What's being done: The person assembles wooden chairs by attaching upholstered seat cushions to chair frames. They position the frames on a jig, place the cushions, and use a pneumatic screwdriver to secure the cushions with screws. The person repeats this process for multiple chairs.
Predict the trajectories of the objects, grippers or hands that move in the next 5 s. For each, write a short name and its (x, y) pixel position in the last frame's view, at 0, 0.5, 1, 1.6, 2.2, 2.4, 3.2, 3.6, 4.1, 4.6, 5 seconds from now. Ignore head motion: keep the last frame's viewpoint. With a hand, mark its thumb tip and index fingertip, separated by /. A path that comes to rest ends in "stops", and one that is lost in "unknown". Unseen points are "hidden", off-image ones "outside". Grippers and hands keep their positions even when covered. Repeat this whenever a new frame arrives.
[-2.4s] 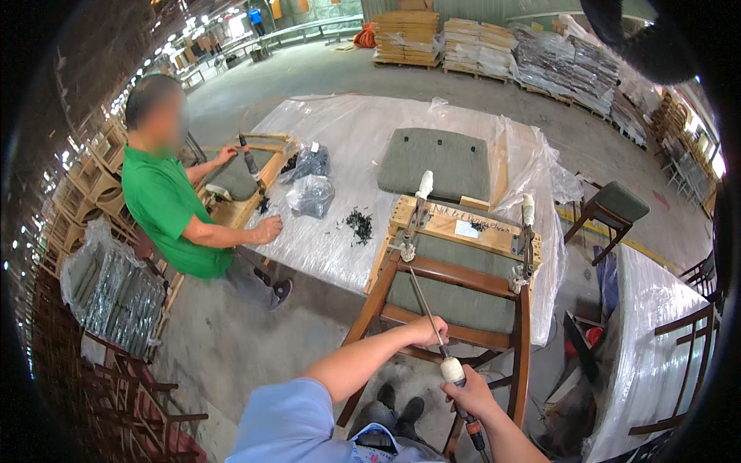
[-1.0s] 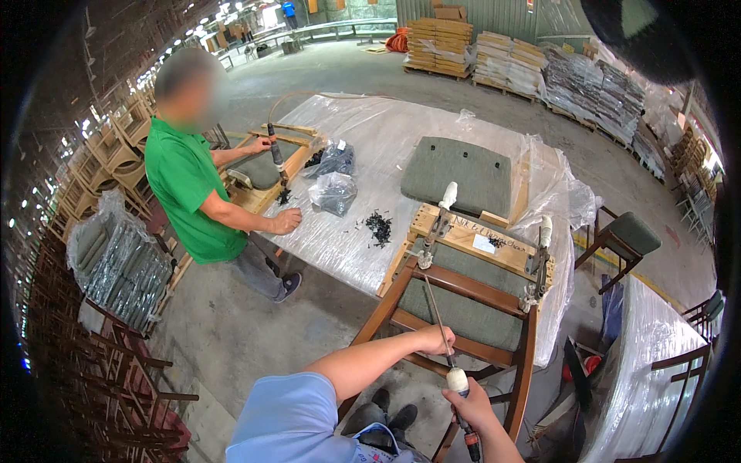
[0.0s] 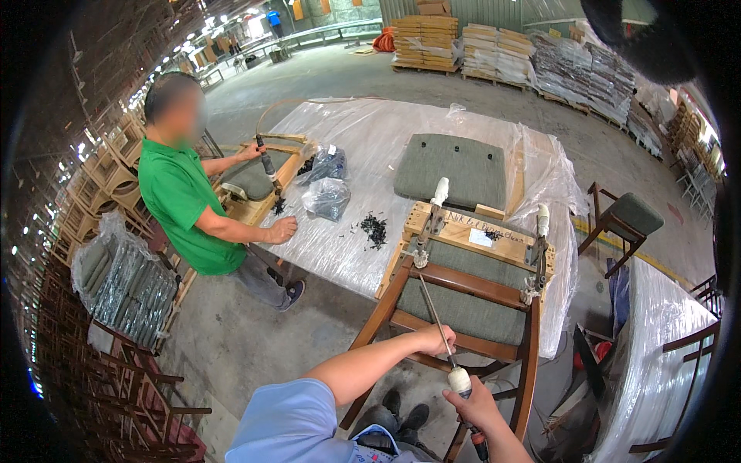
pneumatic screwdriver with long bit: (460, 380) (459, 378) (459, 378) (458, 379) (459, 377) (458, 379) (458, 377) (460, 377) (472, 367) (442, 459) (466, 428)
left hand: (452, 353)/(444, 349) (453, 352)/(443, 348) (452, 351)/(442, 347) (452, 352)/(444, 348) (453, 351)/(443, 347) (452, 351)/(443, 348) (450, 349)/(439, 345) (454, 348)/(444, 345) (460, 346)/(452, 345) (465, 315)/(458, 321) (439, 305)/(439, 311)
right hand: (446, 393)/(460, 390) (449, 391)/(460, 390) (449, 393)/(460, 392) (447, 390)/(460, 391) (443, 394)/(461, 385) (443, 393)/(461, 386) (445, 389)/(458, 381) (446, 393)/(461, 387) (455, 381)/(470, 376) outside/(438, 461) (457, 437)/(458, 433)

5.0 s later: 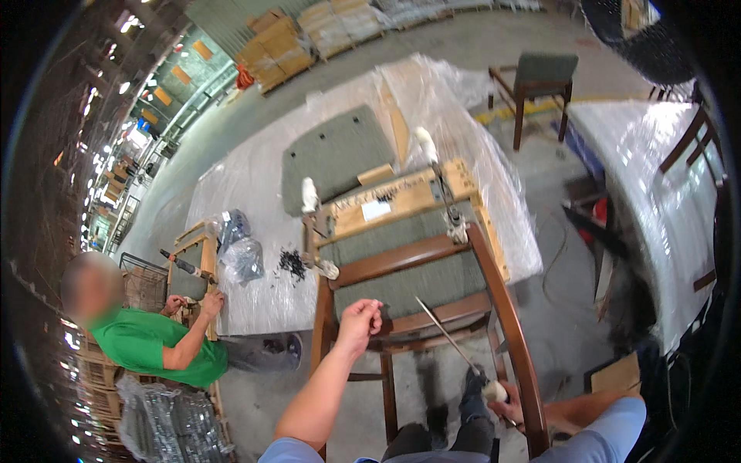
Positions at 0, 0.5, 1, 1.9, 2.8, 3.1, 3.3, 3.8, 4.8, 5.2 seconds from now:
pneumatic screwdriver with long bit: (493, 391) (455, 412) (455, 419) (493, 392) (490, 383) (490, 382) (489, 382) (491, 384) (486, 381) (468, 382)
small black screw: (382, 304) (372, 308) (378, 315) (451, 261) (447, 247) (447, 248) (448, 248) (447, 247) (446, 248) hidden
left hand: (375, 302)/(380, 306) (367, 306)/(374, 313) (374, 305)/(378, 313) (397, 317)/(401, 322) (404, 323)/(405, 329) stops
right hand: (488, 406)/(489, 400) (455, 425)/(455, 415) (460, 423)/(452, 423) (494, 399)/(485, 406) (493, 384)/(484, 395) (492, 379)/(481, 394) (492, 378)/(480, 394) (494, 382)/(481, 395) (488, 384)/(475, 392) (465, 392)/(459, 395)

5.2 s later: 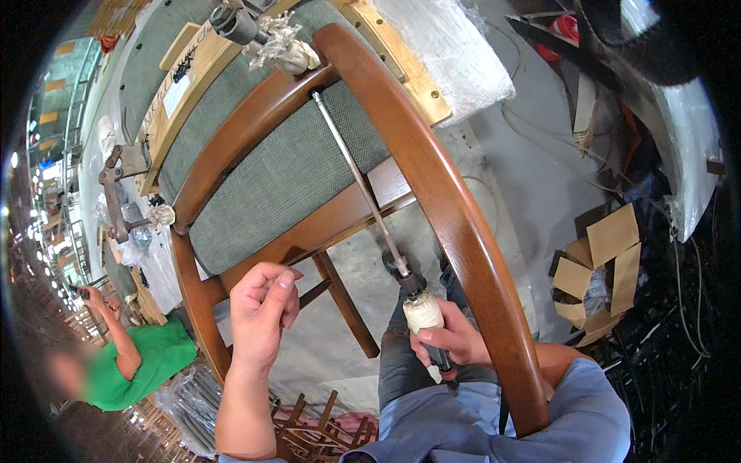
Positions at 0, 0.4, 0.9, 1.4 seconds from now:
pneumatic screwdriver with long bit: (421, 311) (421, 308) (446, 356) (411, 373)
small black screw: hidden hidden (285, 238) (255, 237)
left hand: (286, 274)/(295, 281) (295, 278)/(302, 273) (252, 245)/(260, 232) (239, 228)/(244, 225)
right hand: (418, 337)/(413, 331) (417, 336)/(415, 333) (441, 375)/(438, 356) (404, 386)/(403, 374)

